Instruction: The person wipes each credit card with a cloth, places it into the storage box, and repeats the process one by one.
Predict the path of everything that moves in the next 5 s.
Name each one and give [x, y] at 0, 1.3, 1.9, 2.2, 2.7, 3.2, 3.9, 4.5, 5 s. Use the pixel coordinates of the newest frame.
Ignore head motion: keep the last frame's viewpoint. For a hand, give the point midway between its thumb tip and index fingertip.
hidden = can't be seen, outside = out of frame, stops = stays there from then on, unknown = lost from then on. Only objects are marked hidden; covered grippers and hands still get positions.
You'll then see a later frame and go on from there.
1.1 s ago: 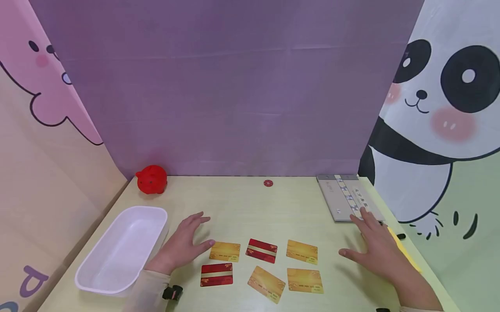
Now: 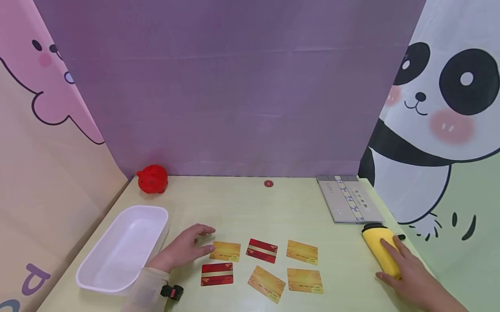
yellow cloth with black trim: [382, 248] [383, 244] [376, 241] [369, 240] [365, 237] [362, 235] [333, 221] [308, 214] [292, 220]
gold credit card: [225, 251] [225, 251] [227, 253] [227, 253] [227, 253] [224, 251] [226, 233] [244, 229] [255, 234]
left hand: [226, 236] [226, 239] [226, 249] [228, 248] [228, 248] [225, 245] [226, 226] [243, 224] [252, 228]
right hand: [381, 253] [392, 244] [385, 242] [378, 240] [374, 237] [369, 234] [342, 219] [318, 216] [302, 223]

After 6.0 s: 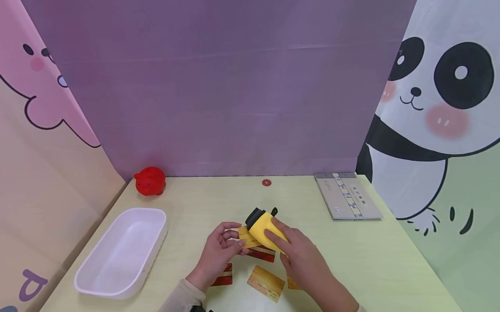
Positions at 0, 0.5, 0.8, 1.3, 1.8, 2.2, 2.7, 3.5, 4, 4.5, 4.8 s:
yellow cloth with black trim: [267, 232] [265, 232] [270, 229] [275, 227] [284, 221] [285, 221] [282, 221] [267, 234] stops
right hand: [281, 240] [280, 242] [284, 239] [289, 236] [297, 226] [298, 226] [296, 226] [280, 240] stops

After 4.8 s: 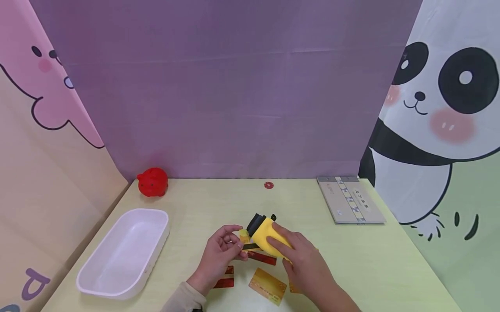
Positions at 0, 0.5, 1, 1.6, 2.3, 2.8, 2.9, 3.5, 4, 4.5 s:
yellow cloth with black trim: [270, 237] [288, 225] [300, 220] [327, 219] [338, 217] [335, 219] [334, 219] [334, 220] [338, 219] [339, 219]
gold credit card: [248, 240] [252, 235] [243, 225] [205, 207] [141, 223] [139, 239] [140, 239] [144, 242] [147, 246] [147, 246]
left hand: [252, 232] [249, 230] [241, 225] [204, 212] [142, 225] [143, 237] [143, 237] [148, 242] [160, 237] [205, 235]
right hand: [284, 246] [301, 232] [312, 225] [337, 222] [346, 221] [345, 223] [344, 223] [344, 223] [347, 222] [349, 222]

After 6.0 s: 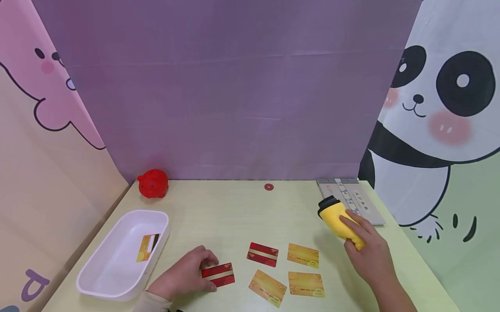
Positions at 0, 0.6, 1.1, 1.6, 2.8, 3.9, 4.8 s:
yellow cloth with black trim: [340, 221] [338, 221] [337, 222] [336, 223] [318, 218] [287, 229] [274, 240]
red credit card: [218, 276] [217, 273] [216, 273] [218, 268] [248, 236] [258, 243] [251, 244]
left hand: [229, 272] [222, 269] [221, 269] [223, 260] [248, 230] [256, 237] [257, 237]
right hand: [350, 223] [348, 225] [347, 225] [346, 226] [330, 221] [299, 234] [287, 249]

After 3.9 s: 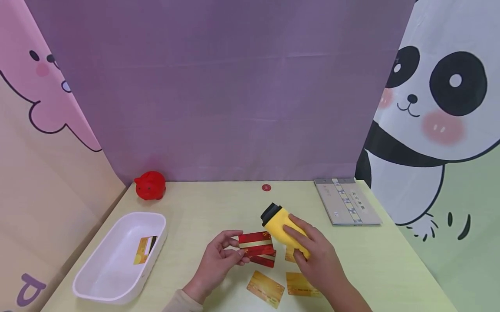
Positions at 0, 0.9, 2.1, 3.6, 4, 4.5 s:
yellow cloth with black trim: [284, 229] [272, 240] [275, 238] [291, 228] stops
right hand: [297, 234] [285, 249] [289, 246] [303, 234] stops

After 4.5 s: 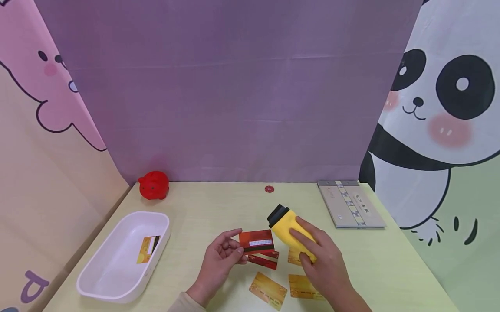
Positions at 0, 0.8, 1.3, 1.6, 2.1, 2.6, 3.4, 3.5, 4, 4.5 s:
yellow cloth with black trim: [291, 231] [274, 241] [274, 243] [276, 241] [281, 238] [279, 241] [306, 227] [311, 226] [328, 222] [331, 222]
red credit card: [256, 242] [251, 245] [250, 246] [250, 244] [254, 243] [255, 244] [242, 231] [239, 228] [214, 220] [176, 215]
left hand: [253, 236] [256, 238] [257, 239] [256, 238] [255, 238] [256, 239] [240, 230] [236, 228] [212, 222] [175, 219]
right hand: [303, 236] [287, 250] [287, 252] [288, 251] [292, 249] [292, 250] [319, 233] [324, 232] [341, 225] [343, 224]

